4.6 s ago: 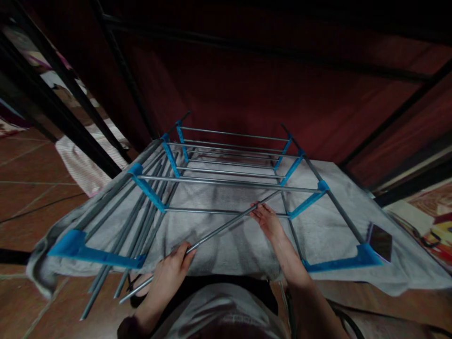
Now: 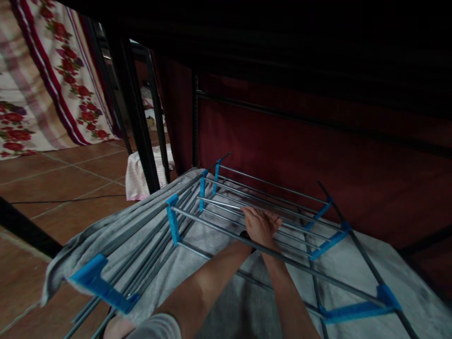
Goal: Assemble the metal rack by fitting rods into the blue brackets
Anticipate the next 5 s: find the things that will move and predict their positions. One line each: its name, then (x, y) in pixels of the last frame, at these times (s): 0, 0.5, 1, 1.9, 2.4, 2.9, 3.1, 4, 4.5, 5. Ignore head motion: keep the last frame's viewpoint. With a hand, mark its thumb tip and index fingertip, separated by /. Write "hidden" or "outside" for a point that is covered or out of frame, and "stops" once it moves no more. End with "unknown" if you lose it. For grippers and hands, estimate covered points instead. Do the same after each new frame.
loose gray metal rod: (253, 222) (252, 220) (252, 218) (253, 218) (254, 217) (254, 215) stops
right hand: (249, 219)/(241, 210) (230, 208)/(221, 205) (234, 208)/(223, 203) (211, 198)/(206, 193) (206, 198)/(205, 193) (206, 194)/(205, 194) (203, 192)/(206, 192) (208, 189)/(206, 186) stops

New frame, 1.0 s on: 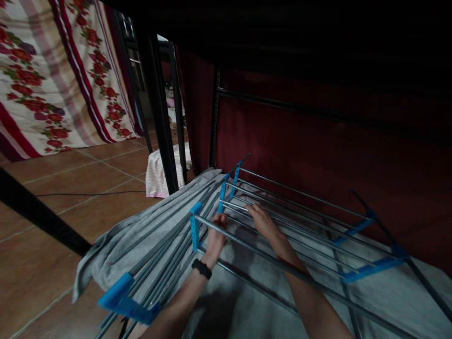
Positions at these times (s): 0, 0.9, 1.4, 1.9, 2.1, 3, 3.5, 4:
right hand: (257, 216)/(245, 209) (233, 203)/(226, 197) (227, 203)/(225, 197) (227, 199)/(225, 198) (224, 196)/(227, 196) (230, 193)/(227, 190) stops

